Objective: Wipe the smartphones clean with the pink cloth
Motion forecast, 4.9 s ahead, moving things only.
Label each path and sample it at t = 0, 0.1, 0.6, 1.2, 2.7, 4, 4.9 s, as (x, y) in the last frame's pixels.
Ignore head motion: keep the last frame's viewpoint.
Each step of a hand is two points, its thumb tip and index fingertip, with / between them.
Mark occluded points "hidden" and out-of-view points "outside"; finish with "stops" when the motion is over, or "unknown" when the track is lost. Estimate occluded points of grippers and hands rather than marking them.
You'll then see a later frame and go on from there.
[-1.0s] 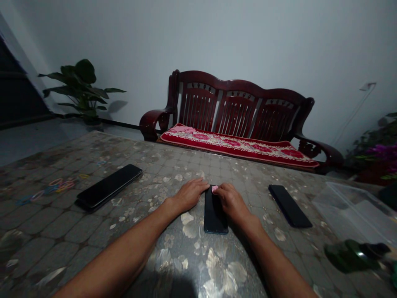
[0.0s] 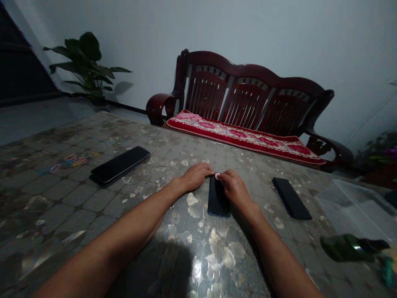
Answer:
small pink cloth: (218, 175) (217, 176) (219, 180) (222, 181) (218, 190) stops
right hand: (222, 180)/(215, 179) (222, 181)/(214, 179) (223, 184)/(215, 184) (229, 188)/(218, 185) (225, 192)/(217, 194) stops

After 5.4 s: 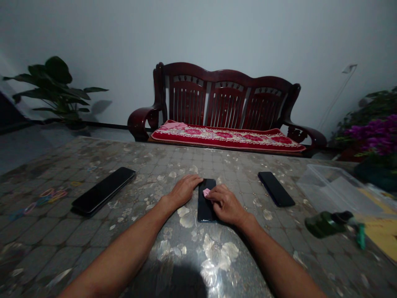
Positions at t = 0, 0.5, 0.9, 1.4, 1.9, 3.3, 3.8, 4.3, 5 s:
blue-backed smartphone: (207, 199) (208, 200) (207, 203) (207, 203) (203, 193) stops
small pink cloth: (207, 193) (210, 185) (207, 192) (211, 190) (205, 182) (206, 182) (204, 182) (203, 180) (200, 180)
left hand: (194, 186)/(204, 182) (195, 186)/(203, 182) (196, 187)/(202, 185) (202, 191)/(208, 186) (198, 181)/(203, 177) (198, 208)/(206, 180) (198, 184)/(203, 182) unknown
right hand: (215, 201)/(205, 200) (216, 190)/(207, 187) (213, 196)/(205, 197) (217, 196)/(209, 197) (210, 186)/(203, 186) (213, 188)/(205, 190) (209, 186)/(202, 184) (208, 186)/(201, 186) (203, 184)/(198, 184)

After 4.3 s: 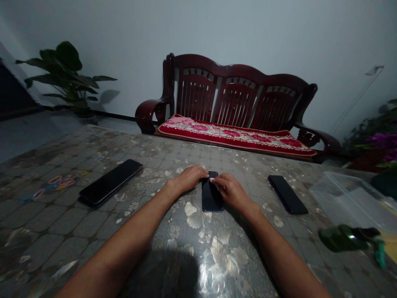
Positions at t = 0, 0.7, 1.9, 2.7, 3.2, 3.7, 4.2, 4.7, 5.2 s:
small pink cloth: (212, 180) (209, 179) (204, 185) (204, 188) (208, 199) (214, 181) (214, 182) (213, 189) (216, 180)
right hand: (217, 185)/(209, 185) (211, 183)/(206, 183) (212, 188)/(202, 190) (211, 193)/(202, 194) (216, 201)/(209, 207) (218, 186)/(212, 185) (219, 186)/(213, 187) (218, 189)/(212, 191) (220, 185)/(215, 186)

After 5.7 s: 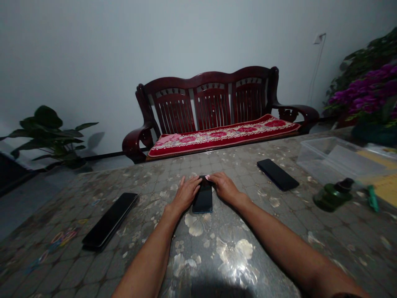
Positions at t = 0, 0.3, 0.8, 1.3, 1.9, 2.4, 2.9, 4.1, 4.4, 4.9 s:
small pink cloth: (207, 177) (207, 185) (206, 181) (208, 176) (207, 180) (205, 184) (199, 191) (210, 187) (209, 197) (208, 195)
right hand: (212, 182)/(205, 180) (212, 186)/(206, 188) (212, 183)/(206, 185) (213, 179)/(207, 179) (213, 183)/(206, 184) (210, 187)/(204, 189) (206, 194)/(198, 196) (215, 189)/(209, 192) (213, 195)/(211, 200) (212, 193)/(209, 199)

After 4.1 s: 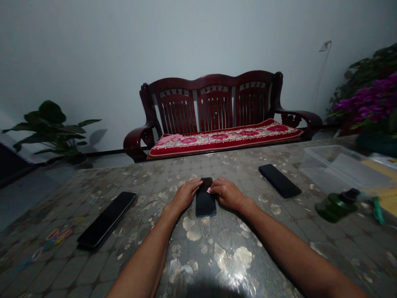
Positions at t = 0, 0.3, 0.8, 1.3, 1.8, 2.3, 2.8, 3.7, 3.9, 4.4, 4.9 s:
small pink cloth: (210, 190) (209, 201) (207, 199) (207, 195) (208, 185) (207, 182) (208, 181) (206, 187) (210, 178) (211, 184) (210, 191)
right hand: (215, 192)/(208, 195) (212, 198)/(210, 204) (211, 197)/(208, 202) (212, 194)/(208, 198) (212, 188)/(206, 189) (212, 186)/(206, 186) (213, 185)/(207, 185) (211, 189)/(205, 189) (214, 183)/(208, 181) (217, 186)/(210, 187) (217, 192)/(210, 195)

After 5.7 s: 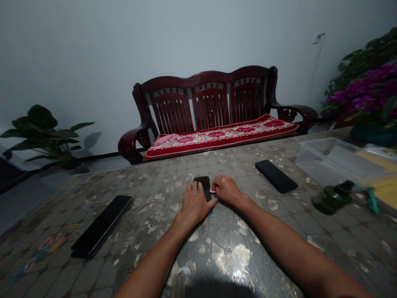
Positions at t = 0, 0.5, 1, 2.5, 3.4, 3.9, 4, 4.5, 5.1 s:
blue-backed smartphone: (202, 195) (199, 194) (194, 195) (194, 192) (197, 196) (199, 197) (199, 198) (200, 199) (204, 200)
small pink cloth: (212, 190) (214, 182) (203, 176) (210, 177) (206, 183) (204, 194) (206, 185) (206, 183) (205, 187)
left hand: (214, 197)/(202, 187) (203, 203)/(203, 184) (195, 197)/(202, 187) (196, 192)/(204, 182) (200, 192)/(204, 178) (199, 194)/(202, 178) (198, 193)/(203, 178) (196, 192)/(202, 187) (192, 194)/(201, 182)
right hand: (215, 187)/(212, 191) (217, 182)/(211, 183) (212, 180)/(201, 178) (211, 181)/(202, 175) (211, 184)/(202, 184) (209, 190)/(203, 194) (211, 187)/(204, 190) (211, 185)/(203, 186) (207, 190)/(203, 191)

